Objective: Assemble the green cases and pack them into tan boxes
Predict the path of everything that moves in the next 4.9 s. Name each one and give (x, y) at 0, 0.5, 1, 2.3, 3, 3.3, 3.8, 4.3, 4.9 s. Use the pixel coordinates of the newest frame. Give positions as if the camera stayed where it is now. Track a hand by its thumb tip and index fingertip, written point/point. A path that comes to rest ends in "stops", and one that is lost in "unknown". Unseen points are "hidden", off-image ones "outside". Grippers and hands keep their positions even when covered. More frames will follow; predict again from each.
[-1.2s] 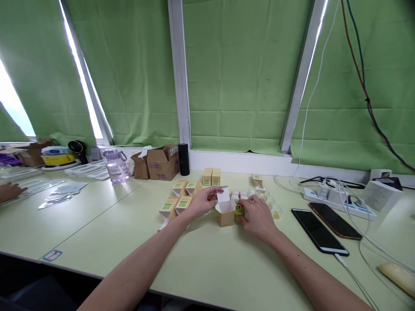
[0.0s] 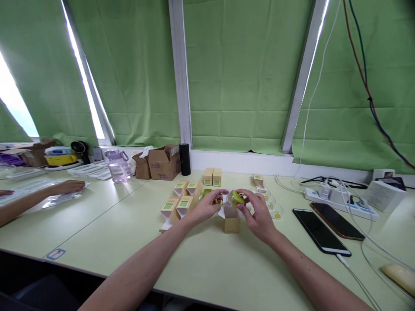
green case: (237, 199) (235, 205) (231, 211) (230, 212) (229, 215) stops
right hand: (240, 204)/(237, 194) (237, 211)/(234, 203) (236, 219)/(233, 211) (235, 207)/(230, 211) (233, 210)/(229, 216) (234, 209)/(228, 213) (244, 203)/(240, 200) (243, 206)/(240, 197) (243, 209)/(241, 196)

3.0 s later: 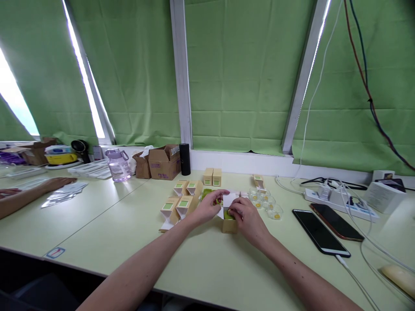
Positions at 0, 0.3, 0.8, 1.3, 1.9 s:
left hand: (218, 210)/(229, 196) (218, 210)/(229, 196) (218, 208)/(229, 196) (221, 208)/(229, 196) (226, 210)/(229, 198)
right hand: (233, 210)/(229, 216) (234, 209)/(228, 213) (244, 203)/(240, 200) (243, 206)/(240, 198) (242, 209)/(241, 196)

